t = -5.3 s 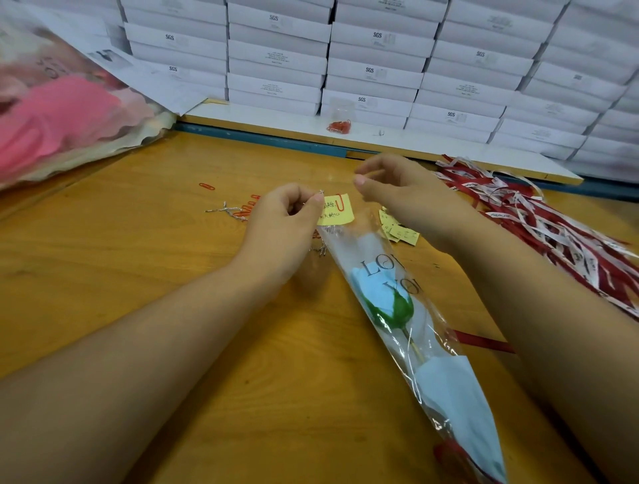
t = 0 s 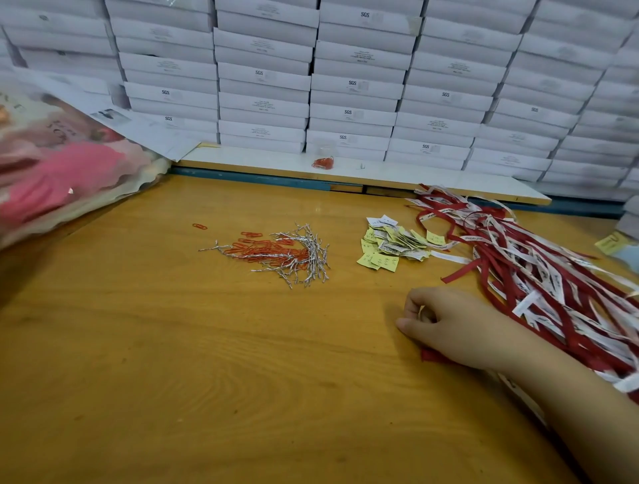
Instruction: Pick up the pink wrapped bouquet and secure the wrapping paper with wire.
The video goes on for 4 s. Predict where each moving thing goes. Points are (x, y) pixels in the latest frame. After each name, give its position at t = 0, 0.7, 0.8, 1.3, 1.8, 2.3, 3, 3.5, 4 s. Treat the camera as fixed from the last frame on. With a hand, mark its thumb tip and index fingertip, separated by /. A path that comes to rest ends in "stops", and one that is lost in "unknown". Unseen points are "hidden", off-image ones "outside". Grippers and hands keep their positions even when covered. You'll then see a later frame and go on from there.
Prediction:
pink wrapped bouquet: hidden (318, 299) (361, 320) (388, 317) (378, 322) (383, 326) (384, 322) (381, 323) (387, 314)
right hand: (391, 318)/(406, 326) (395, 271)/(392, 292) (399, 265)/(383, 286) (380, 304)/(390, 292) (379, 325)/(372, 332) (381, 319)/(382, 325) (381, 323)/(387, 322) (377, 324)/(381, 325) (385, 306)/(382, 309)

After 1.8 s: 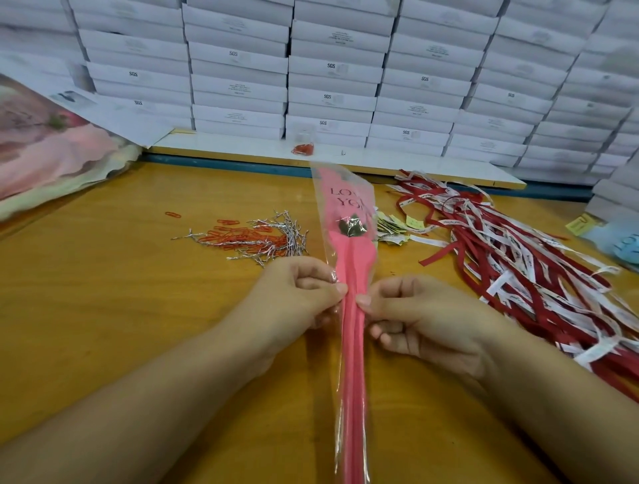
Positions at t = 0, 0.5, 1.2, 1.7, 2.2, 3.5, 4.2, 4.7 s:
pink wrapped bouquet: (352, 304) (357, 308) (359, 305) (356, 306) (360, 296) (369, 294) (381, 289) (376, 285)
left hand: (348, 289)/(349, 291) (348, 306)/(348, 301) (360, 301)/(349, 289) (353, 294)/(360, 319) (356, 288)/(368, 299) (373, 301)/(377, 308) (253, 234)/(256, 233) (276, 240)/(267, 242)
right hand: (352, 307)/(346, 315) (356, 301)/(357, 307) (356, 305)/(360, 304) (351, 307)/(355, 308) (357, 287)/(355, 291) (360, 290)/(357, 301) (367, 283)/(373, 296) (362, 279)/(370, 294)

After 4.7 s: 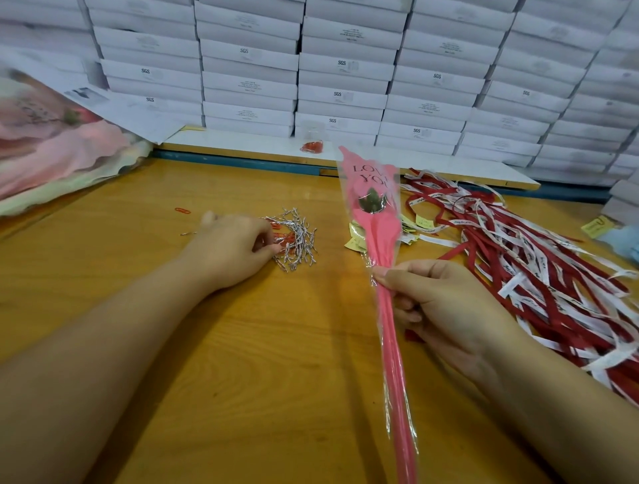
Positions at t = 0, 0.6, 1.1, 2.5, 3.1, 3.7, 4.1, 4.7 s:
pink wrapped bouquet: (383, 286) (383, 286) (386, 285) (376, 287) (374, 291) (369, 290) (368, 286) (370, 283)
silver wire tie: hidden (261, 252) (260, 205) (369, 261) (383, 277) (370, 277) (368, 274) (370, 271)
left hand: (284, 239)/(274, 242) (266, 244)/(259, 247) (256, 214)/(259, 214) (378, 247)/(384, 253) (374, 266)/(356, 259) (369, 276)/(368, 289) (357, 274)/(370, 274) (365, 276)/(373, 266)
right hand: (369, 280)/(378, 296) (372, 282)/(378, 296) (375, 280)/(378, 295) (364, 275)/(364, 292) (360, 286)/(357, 293) (361, 284)/(358, 297) (369, 275)/(352, 282) (369, 282)/(359, 279)

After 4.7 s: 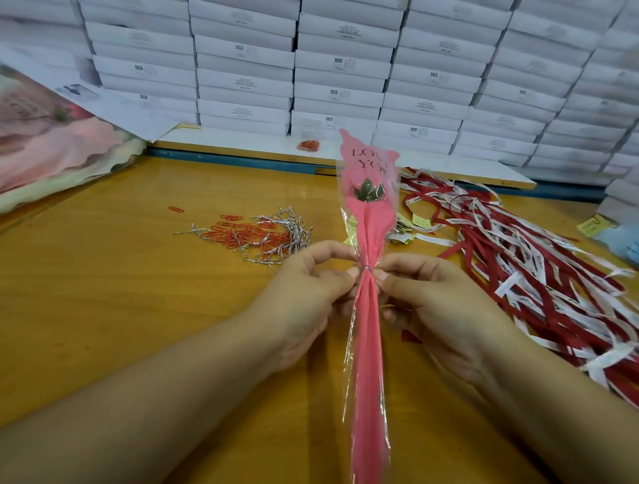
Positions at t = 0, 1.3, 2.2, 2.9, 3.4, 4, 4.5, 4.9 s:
pink wrapped bouquet: (367, 279) (363, 279) (364, 271) (359, 272) (357, 273) (354, 275) (358, 273) (361, 277)
silver wire tie: (367, 267) (368, 267) (368, 253) (376, 262) (375, 257) (364, 263) (366, 261) (371, 267)
left hand: (363, 272)/(370, 263) (368, 271)/(384, 271) (370, 257)/(381, 251) (366, 253)/(377, 252) (366, 255)/(376, 255) (365, 256)/(374, 260) (365, 257)/(376, 251) (373, 266)/(385, 256)
right hand: (366, 279)/(356, 276) (369, 276)/(349, 278) (372, 266)/(367, 272) (368, 281)/(349, 262) (357, 281)/(348, 287) (369, 270)/(366, 273) (369, 269)/(368, 268) (364, 274)/(366, 272)

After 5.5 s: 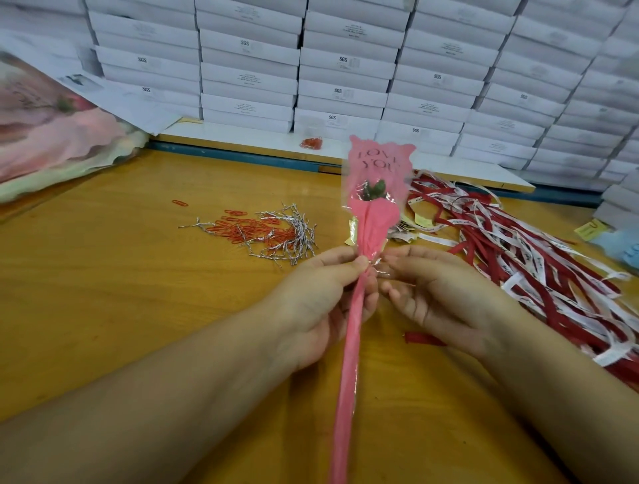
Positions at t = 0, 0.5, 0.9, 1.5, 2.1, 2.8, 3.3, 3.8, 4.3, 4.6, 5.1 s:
pink wrapped bouquet: (362, 274) (360, 269) (362, 270) (372, 264) (381, 270) (368, 268) (372, 266) (376, 277) (360, 266) (367, 267) (369, 265)
silver wire tie: (377, 267) (379, 261) (376, 260) (381, 251) (385, 259) (371, 253) (377, 251) (386, 270) (372, 255) stops
left hand: (375, 262)/(377, 253) (367, 249)/(372, 247) (367, 250)/(374, 248) (383, 249)/(390, 240) (387, 255)/(394, 251) (372, 251)/(383, 240) (376, 252)/(386, 239) (378, 259)/(388, 247) (370, 249)/(379, 239) (372, 250)/(384, 237) (376, 253)/(385, 239)
right hand: (377, 266)/(373, 256) (370, 262)/(367, 251) (373, 261)/(370, 256) (374, 261)/(365, 265) (373, 263)/(352, 262) (363, 275)/(357, 257) (374, 260)/(363, 267) (373, 272)/(382, 278) (367, 264)/(360, 256) (368, 264)/(360, 269) (373, 261)/(362, 265)

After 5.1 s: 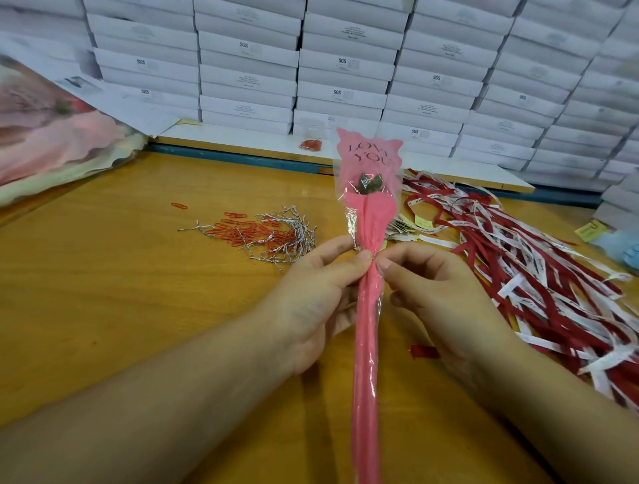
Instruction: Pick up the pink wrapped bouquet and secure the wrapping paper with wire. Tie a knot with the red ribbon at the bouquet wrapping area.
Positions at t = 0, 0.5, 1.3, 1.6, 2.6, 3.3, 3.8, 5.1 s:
pink wrapped bouquet: (371, 269) (367, 269) (358, 274) (356, 276) (377, 281) (376, 300) (369, 316) (369, 316)
silver wire tie: (376, 256) (371, 254) hidden hidden hidden hidden (367, 306) (367, 306)
red ribbon: hidden hidden hidden hidden (434, 253) (405, 288) (370, 308) (357, 307)
left hand: (378, 257)/(387, 243) (368, 248)/(380, 231) (364, 260)/(376, 259) (363, 263)/(374, 264) (383, 269)/(385, 280) (391, 289)/(366, 306) (338, 295)/(327, 299) (313, 233)/(323, 245)
right hand: (375, 265)/(364, 269) (375, 266)/(357, 269) (398, 272)/(401, 288) (488, 274)/(510, 280) (433, 247)/(430, 258) (377, 300)/(375, 287) (385, 307)/(383, 302) (422, 288)/(407, 292)

